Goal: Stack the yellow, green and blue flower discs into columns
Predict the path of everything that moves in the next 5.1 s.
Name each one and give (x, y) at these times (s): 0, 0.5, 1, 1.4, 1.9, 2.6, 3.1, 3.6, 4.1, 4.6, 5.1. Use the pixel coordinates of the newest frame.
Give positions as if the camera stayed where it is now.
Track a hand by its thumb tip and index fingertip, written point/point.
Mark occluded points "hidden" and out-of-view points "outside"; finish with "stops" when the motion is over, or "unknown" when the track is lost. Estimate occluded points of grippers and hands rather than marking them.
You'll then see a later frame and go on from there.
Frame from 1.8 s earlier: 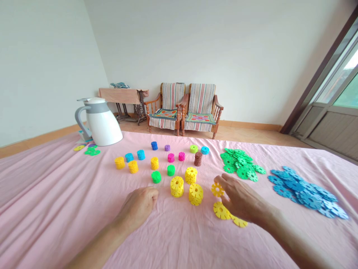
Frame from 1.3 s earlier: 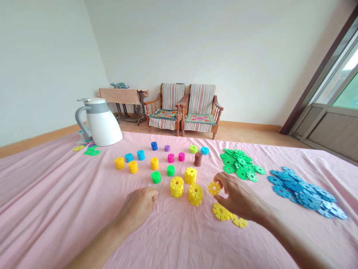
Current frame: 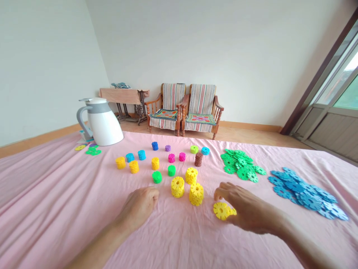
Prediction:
yellow flower disc: (221, 210) (219, 209) (201, 185) (197, 187) (197, 190) stops
yellow flower disc: (230, 213) (230, 213) (230, 213) (230, 213) (230, 213) (222, 209) (220, 211) (219, 206) (220, 199) (221, 194) (194, 169)
right hand: (232, 218)/(218, 208) (230, 217)/(217, 208) (206, 191)/(205, 183) (201, 194)/(200, 186) (207, 185)/(206, 183) (233, 217)/(220, 207) (230, 209)/(220, 214) (229, 204)/(217, 205) (236, 213)/(216, 208) (225, 199)/(220, 197) (194, 172)/(193, 167)

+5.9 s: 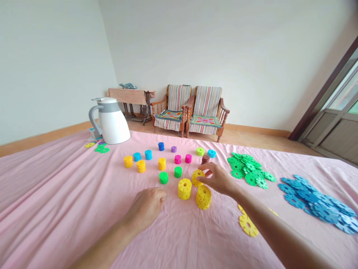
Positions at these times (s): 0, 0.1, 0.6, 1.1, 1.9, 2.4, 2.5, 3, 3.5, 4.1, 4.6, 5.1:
yellow flower disc: (242, 208) (242, 208) (242, 208) (247, 208) (220, 180) (199, 173) (199, 173) (200, 172) (200, 172) (200, 172) (200, 172) hidden
yellow flower disc: (248, 226) (248, 226) (248, 226) (248, 226) (248, 226) (248, 226) (248, 226) (248, 226) (248, 226) (250, 229) (228, 191) (199, 170)
yellow flower disc: (278, 217) (278, 217) (278, 217) (278, 217) (278, 217) (278, 217) (278, 217) (278, 217) (269, 214) (235, 193) stops
yellow flower disc: hidden hidden (263, 218) (263, 218) (263, 218) (263, 218) (263, 218) (263, 218) (257, 211) (233, 196) stops
left hand: (156, 203)/(158, 212) (156, 202)/(158, 211) (156, 201)/(159, 211) (156, 201)/(158, 210) (156, 202)/(159, 211) (155, 203)/(159, 211) (155, 203)/(159, 212) (161, 204)/(162, 216) (222, 240)/(237, 246) (260, 249)/(248, 231) (228, 199)/(230, 192) (198, 173)/(200, 168)
right hand: (199, 178)/(198, 172) (199, 177)/(198, 171) (240, 198)/(232, 193) (256, 216)/(243, 209) (225, 186)/(218, 178) (203, 179)/(198, 171) (203, 179)/(198, 171) (242, 189)/(241, 192) (265, 215)/(258, 208) (242, 183)/(238, 184) stops

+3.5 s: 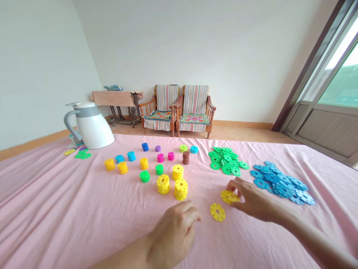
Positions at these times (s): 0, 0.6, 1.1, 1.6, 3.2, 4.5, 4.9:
yellow flower disc: (218, 212) (218, 213) (198, 182) (177, 167) (178, 166) hidden hidden
yellow flower disc: (232, 197) (210, 184) (210, 184) (210, 184) (207, 176) (178, 168) (178, 168)
yellow flower disc: (226, 197) (209, 186) stops
left hand: (191, 226)/(203, 229) (225, 228)/(217, 215) (198, 189)/(201, 183) (176, 170)/(178, 165) (206, 180)/(207, 176) (164, 167)/(167, 171) (165, 173)/(169, 178)
right hand: (233, 200)/(229, 195) (217, 175)/(215, 176) (217, 175)/(214, 177) (217, 176)/(214, 178) (223, 169)/(220, 172) (214, 172)/(208, 172) (191, 170)/(184, 172)

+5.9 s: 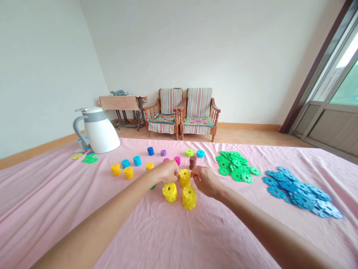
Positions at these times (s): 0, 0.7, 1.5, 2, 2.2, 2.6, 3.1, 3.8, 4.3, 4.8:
yellow flower disc: (219, 194) (219, 194) (224, 194) (187, 187) (188, 189) stops
pile of green flower discs: (235, 166) (235, 166) (235, 166) (235, 166) (235, 166) (235, 166) (235, 166) (235, 166) (234, 167) (236, 173)
right hand: (197, 177)/(190, 179) (235, 179)/(227, 179) (235, 180)/(227, 180) (233, 181)/(226, 181) (234, 180)/(225, 180) (233, 180)/(226, 181) (233, 181)/(226, 181) (230, 163)/(227, 162) (221, 153)/(224, 151) (229, 178)/(226, 169)

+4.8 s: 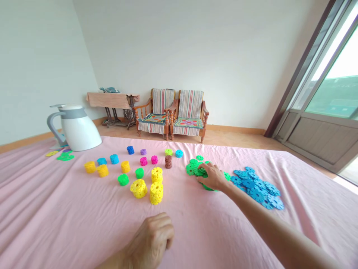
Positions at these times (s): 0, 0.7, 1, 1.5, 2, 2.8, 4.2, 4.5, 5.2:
pile of green flower discs: (206, 173) (204, 207) (204, 207) (204, 207) (202, 205) (206, 212) (205, 202) stops
green flower disc: hidden hidden hidden hidden hidden (218, 176) (192, 171) (190, 174) (190, 174)
left hand: (168, 232)/(166, 251) (161, 227)/(164, 243) (164, 227)/(166, 244) (192, 175)/(199, 171) (197, 169)/(195, 165) (196, 223)/(202, 210) unknown
right hand: (199, 178)/(198, 169) (217, 177)/(211, 172) (225, 186)/(215, 181) (210, 167)/(200, 163) (202, 169)/(193, 164) (238, 210)/(230, 206) (195, 173)/(190, 169) (204, 176)/(197, 172) (213, 187)/(207, 180)

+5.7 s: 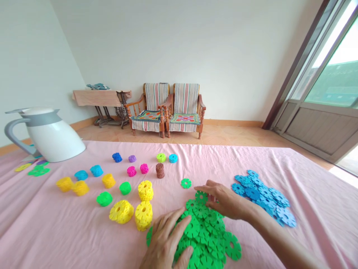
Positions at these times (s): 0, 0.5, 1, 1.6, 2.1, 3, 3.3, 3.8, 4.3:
green flower disc: hidden hidden hidden (200, 209) (200, 209) (202, 207) (195, 189) (187, 183) (185, 184)
left hand: (188, 245)/(192, 218) (187, 242)/(193, 215) outside/(194, 222) (189, 252)/(201, 232) (187, 250)/(201, 233) (184, 247)/(201, 233) stops
right hand: (211, 203)/(196, 195) (208, 204)/(196, 196) (210, 205)/(198, 197) (212, 211)/(199, 203) (211, 211)/(203, 207) (214, 214)/(200, 207) (198, 196)/(191, 188) (190, 188)/(184, 182) (192, 199)/(187, 191)

